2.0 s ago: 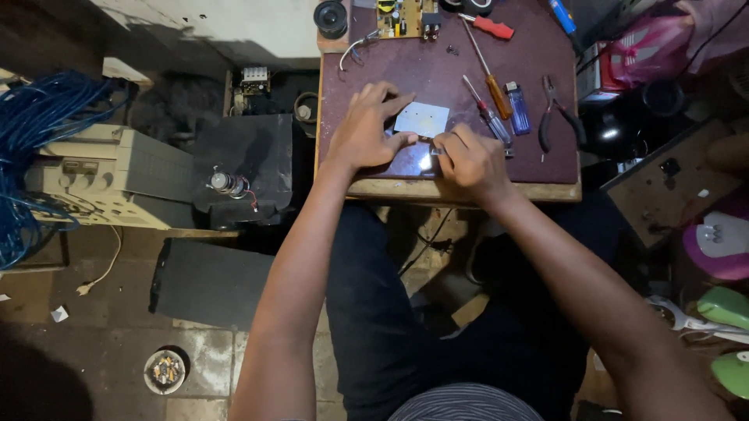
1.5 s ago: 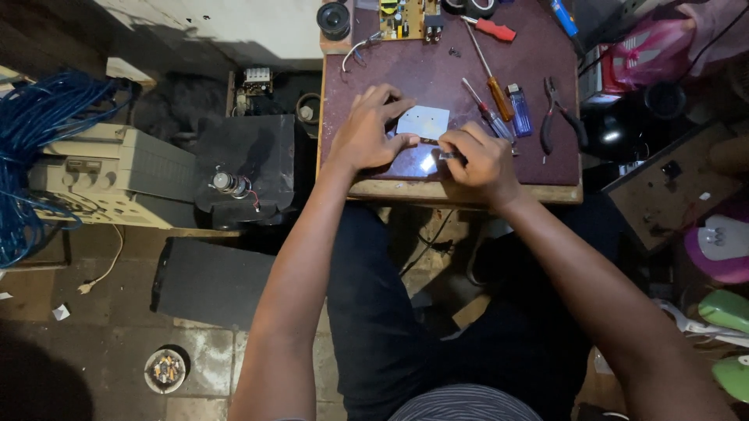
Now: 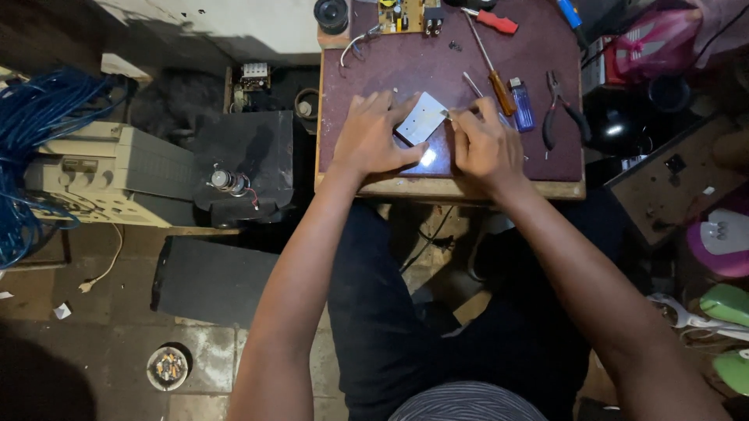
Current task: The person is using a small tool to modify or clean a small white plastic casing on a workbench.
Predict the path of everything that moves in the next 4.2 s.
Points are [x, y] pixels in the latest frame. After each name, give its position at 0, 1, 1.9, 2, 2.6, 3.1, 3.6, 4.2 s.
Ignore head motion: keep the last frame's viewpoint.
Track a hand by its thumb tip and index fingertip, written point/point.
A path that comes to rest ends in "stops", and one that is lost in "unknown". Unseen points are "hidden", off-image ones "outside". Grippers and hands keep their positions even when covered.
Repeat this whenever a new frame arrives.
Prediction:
slim metal cutter knife: [452, 117] [447, 119] [445, 121] [446, 120] [446, 123] [445, 124] [439, 128] [452, 116]
right hand: [457, 123]/[450, 119] [452, 127]/[449, 126] [446, 129]/[446, 132] [450, 129]/[448, 129] [452, 131]/[446, 129] [447, 133]/[447, 132] [440, 135]/[443, 138] [455, 127]/[452, 126]

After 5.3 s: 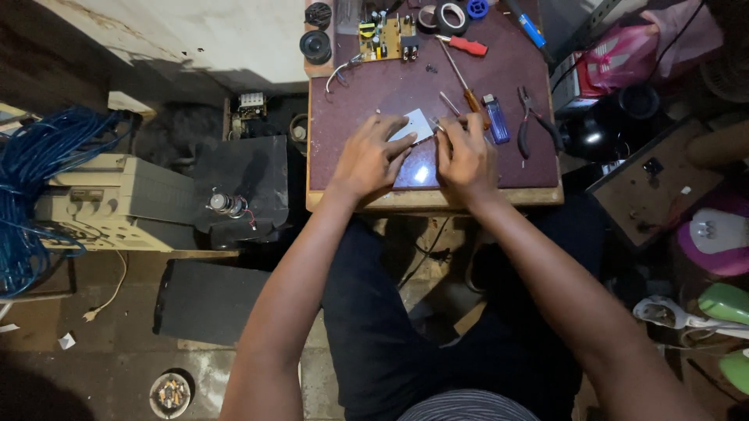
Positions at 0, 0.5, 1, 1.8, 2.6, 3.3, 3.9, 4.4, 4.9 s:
slim metal cutter knife: [439, 126] [425, 145] [424, 142] [419, 142] stops
left hand: [408, 150]/[415, 139] [416, 152]/[403, 117] stops
right hand: [441, 133]/[440, 123] [437, 150]/[428, 143] [436, 150]/[425, 143] [430, 146]/[421, 144] [431, 143]/[422, 142] [432, 146]/[423, 146] [433, 149]/[419, 138] [425, 139]/[420, 136] [425, 137]/[419, 138]

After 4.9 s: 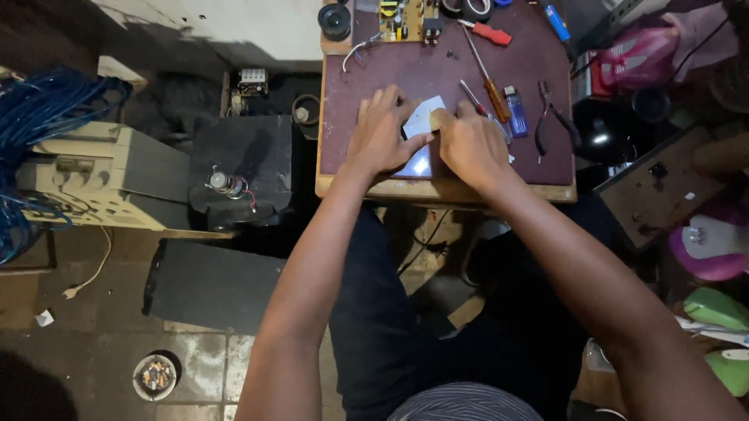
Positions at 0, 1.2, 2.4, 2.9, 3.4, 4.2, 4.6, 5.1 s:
slim metal cutter knife: [437, 133] [437, 134] [435, 133] hidden hidden [459, 118] [481, 137] [481, 137]
left hand: [432, 141]/[423, 105] [431, 140]/[424, 104] [430, 142]/[423, 106] [428, 140]/[424, 101] [426, 139]/[423, 101] [425, 129]/[416, 89] [427, 139]/[424, 100] [424, 128]/[413, 87]
right hand: [446, 126]/[438, 126] [453, 134]/[439, 135] [448, 136]/[441, 134] [444, 134]/[436, 130] [441, 136]/[434, 128] [465, 133]/[464, 110] [425, 117]/[436, 98] [518, 113]/[521, 94]

